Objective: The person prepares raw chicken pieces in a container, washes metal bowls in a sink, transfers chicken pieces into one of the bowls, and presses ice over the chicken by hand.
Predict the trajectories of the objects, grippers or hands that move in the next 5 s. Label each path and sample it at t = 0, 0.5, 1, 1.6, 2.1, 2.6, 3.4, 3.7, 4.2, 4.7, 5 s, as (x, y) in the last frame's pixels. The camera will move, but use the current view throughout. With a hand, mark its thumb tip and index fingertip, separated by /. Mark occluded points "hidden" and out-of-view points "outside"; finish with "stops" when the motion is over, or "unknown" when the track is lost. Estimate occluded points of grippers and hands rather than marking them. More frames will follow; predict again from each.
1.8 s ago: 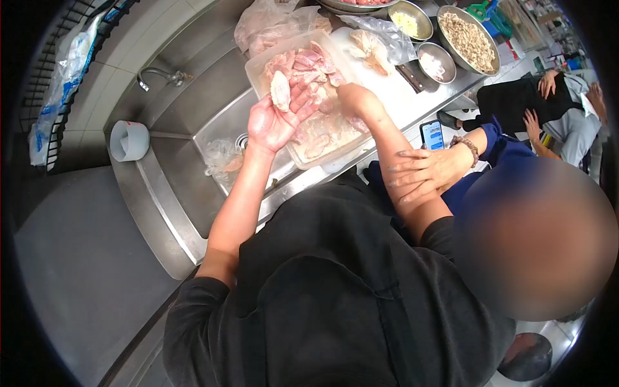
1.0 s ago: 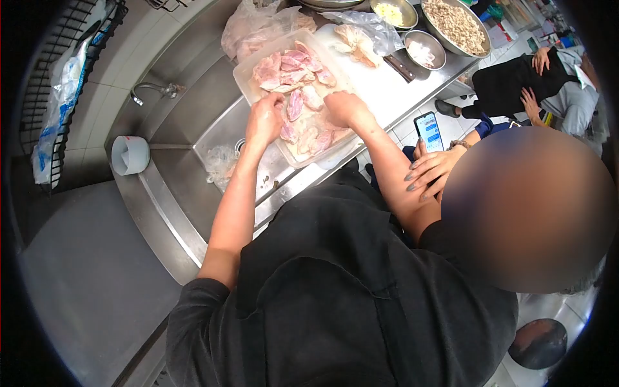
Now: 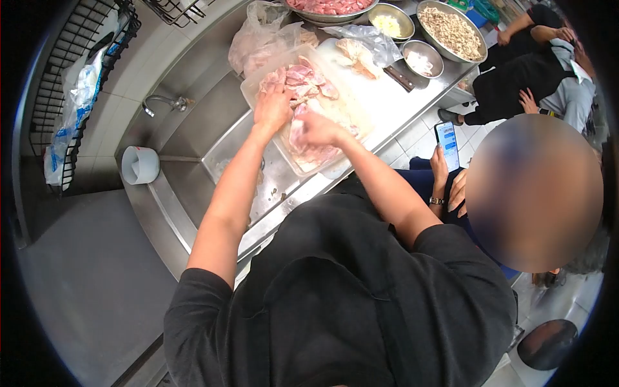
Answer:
pale raw chicken piece: (299, 129) (329, 103) (339, 121) (392, 118) (393, 114) (388, 98) (413, 102) (447, 120) (442, 114) (437, 108) (434, 91)
left hand: (285, 108)/(290, 97) (288, 110)/(294, 98) (286, 113)/(294, 102) (288, 113)/(294, 101) (287, 112)/(294, 101) (291, 110)/(290, 99) (291, 99)/(295, 90) (289, 102)/(291, 92) (286, 106)/(286, 95) (292, 111)/(292, 99) (297, 113)/(293, 102)
right hand: (299, 140)/(294, 132) (333, 109)/(327, 94) (345, 127)/(340, 111) (410, 88)/(402, 108) (405, 108)/(400, 105) (400, 107)/(394, 92) (424, 107)/(419, 90) (458, 134)/(452, 111) (464, 127)/(450, 104) (449, 114)/(439, 99) (448, 96)/(440, 84)

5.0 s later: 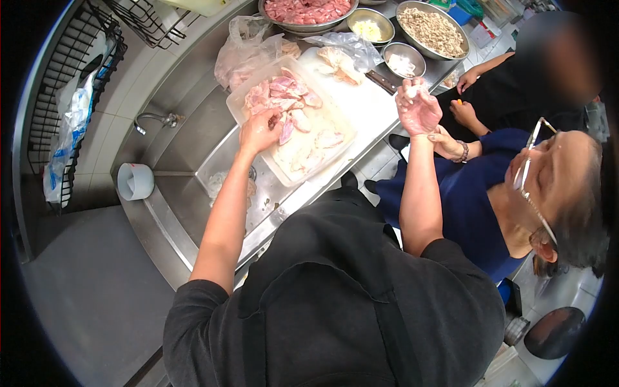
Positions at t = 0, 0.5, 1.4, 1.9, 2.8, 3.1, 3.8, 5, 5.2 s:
raw chicken wing with pale skin: hidden hidden hidden hidden hidden hidden hidden (279, 115) (266, 109)
left hand: (280, 124)/(277, 114) (283, 129)/(279, 122) (270, 130)/(273, 118) (271, 117)/(273, 108) (269, 114)/(270, 108) (269, 113)/(269, 107) (272, 114)/(270, 109) (265, 108)/(263, 103) (264, 109)/(262, 102)
right hand: (426, 96)/(418, 84) (330, 109)/(329, 101) (295, 119)/(289, 112) (302, 130)/(291, 121) (293, 133)/(290, 125) (292, 125)/(290, 121) (372, 58)/(369, 57) (284, 132)/(285, 131) (283, 104)/(282, 104)

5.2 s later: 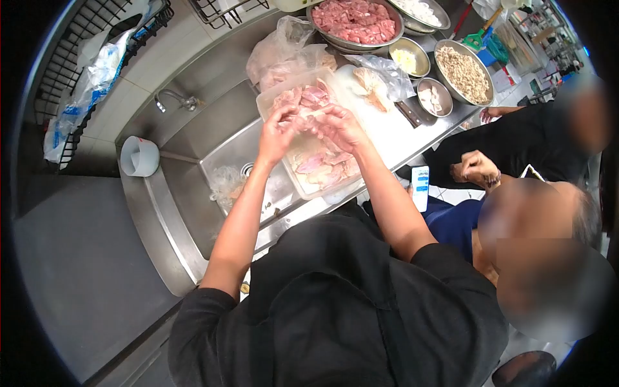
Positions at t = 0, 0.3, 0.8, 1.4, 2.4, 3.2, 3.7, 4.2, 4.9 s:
raw chicken wing with pale skin: (304, 119) (296, 108) (299, 121) (387, 282) (378, 145) (433, 96) stops
raw chicken wing piece: hidden hidden hidden hidden hidden hidden (343, 142) (377, 215) (408, 304)
left hand: (299, 118)/(298, 110) (292, 125)/(288, 111) (288, 132)/(283, 108) (308, 143)/(306, 136) (306, 148)/(302, 142) (314, 155)/(309, 146) (307, 164)/(303, 160) (304, 160)/(307, 155) (304, 159)/(306, 155)
right hand: (319, 118)/(318, 117) (316, 105)/(316, 102) (321, 134)/(324, 123) (450, 254)/(450, 238) (409, 158)/(404, 128) (339, 159)/(331, 151) (349, 140)/(341, 134) (383, 209)/(366, 206) (482, 278)/(453, 270)

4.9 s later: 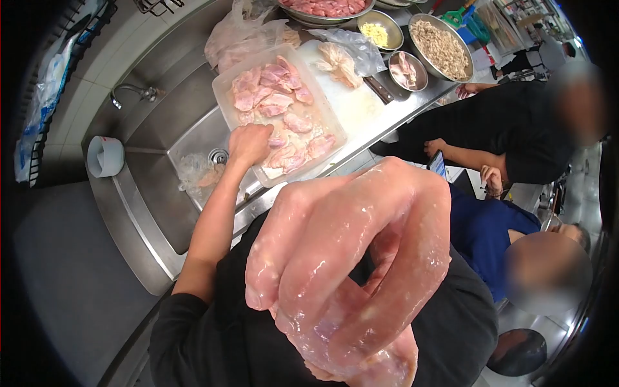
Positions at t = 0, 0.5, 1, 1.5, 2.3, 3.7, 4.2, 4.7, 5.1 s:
raw chicken wing piece: (348, 343) (291, 100) (404, 71) stops
pink raw chicken piece: hidden hidden hidden (277, 127) (292, 125) hidden hidden hidden hidden
raw chicken drumette: hidden hidden hidden hidden hidden (263, 122) (273, 127) (273, 129) (281, 133)
left hand: (263, 143)/(265, 139) (266, 141)/(267, 136) (267, 144)/(266, 136) (268, 132)/(269, 124) (272, 141)/(270, 134) (242, 113)/(243, 105) (260, 131)/(258, 118) (253, 124)/(260, 122) (250, 129)/(259, 124)
right hand: (436, 346)/(390, 340) (311, 115)/(296, 99) (372, 83)/(370, 81) (285, 130)/(280, 112) (296, 120)/(297, 114) (278, 128)/(268, 125) (292, 117)/(277, 118) (295, 119)/(283, 121) (301, 113)/(289, 122)

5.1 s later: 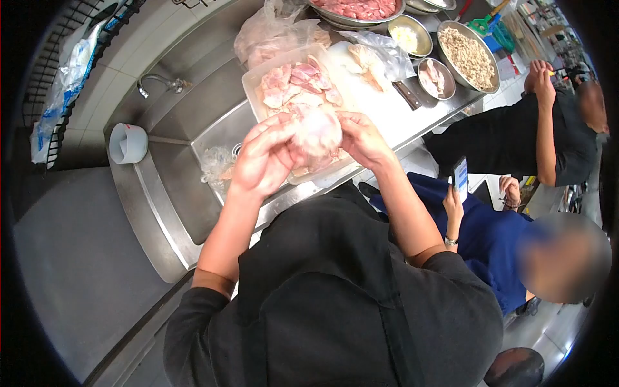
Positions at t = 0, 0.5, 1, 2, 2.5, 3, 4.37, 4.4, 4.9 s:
raw chicken drumette: (315, 131) (331, 254) (323, 172) hidden hidden hidden hidden hidden hidden
pink raw chicken wing piece: hidden hidden hidden hidden hidden hidden (338, 106) (338, 105) (374, 255)
left hand: (286, 125)/(296, 120) (272, 244)/(282, 181) (283, 144)/(271, 129) (320, 158)/(315, 150) (334, 160)/(321, 156) (314, 141)/(310, 134) (309, 150)/(310, 146) (309, 151)/(310, 146) (300, 163)/(304, 162)
right hand: (335, 112)/(322, 121) (341, 116)/(331, 124) (340, 117)/(336, 120) (348, 125)/(338, 112) (343, 121)/(338, 111) (348, 137)/(346, 132) (335, 117)/(335, 103) (335, 117)/(335, 103) (391, 251)/(401, 237)

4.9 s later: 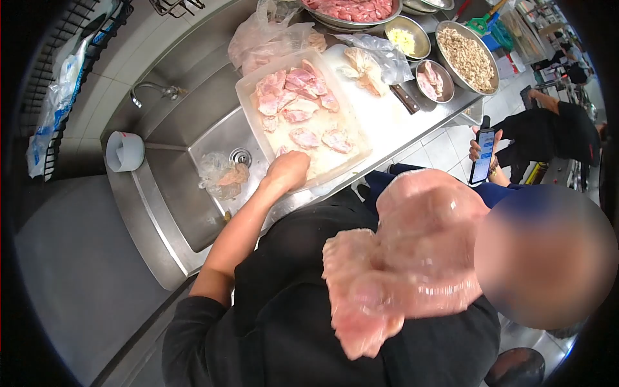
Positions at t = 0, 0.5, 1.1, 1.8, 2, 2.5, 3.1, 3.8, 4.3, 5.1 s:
pink raw chicken wing piece: (360, 290) (336, 183) (318, 281) (331, 241) (329, 113) hidden hidden hidden hidden hidden
long raw chicken piece: hidden (309, 158) (273, 112) (269, 111) (269, 110) (295, 295) hidden hidden hidden hidden
left hand: (296, 172)/(300, 170) (299, 163)/(301, 154) (266, 130)/(254, 111) (249, 129)/(249, 112) (247, 124)/(253, 113) (243, 311)/(241, 259) (310, 172)/(306, 166) (279, 115)/(273, 107) (291, 129)/(282, 118) (299, 129)/(294, 108)
right hand: (378, 285)/(389, 274) (348, 176)/(351, 152) (342, 291)/(361, 292) (355, 254)/(360, 239) (333, 124)/(330, 110) (336, 153)/(337, 153) (332, 143)/(324, 139) (310, 125)/(309, 114) (311, 123)/(310, 119) (316, 126)/(313, 115)

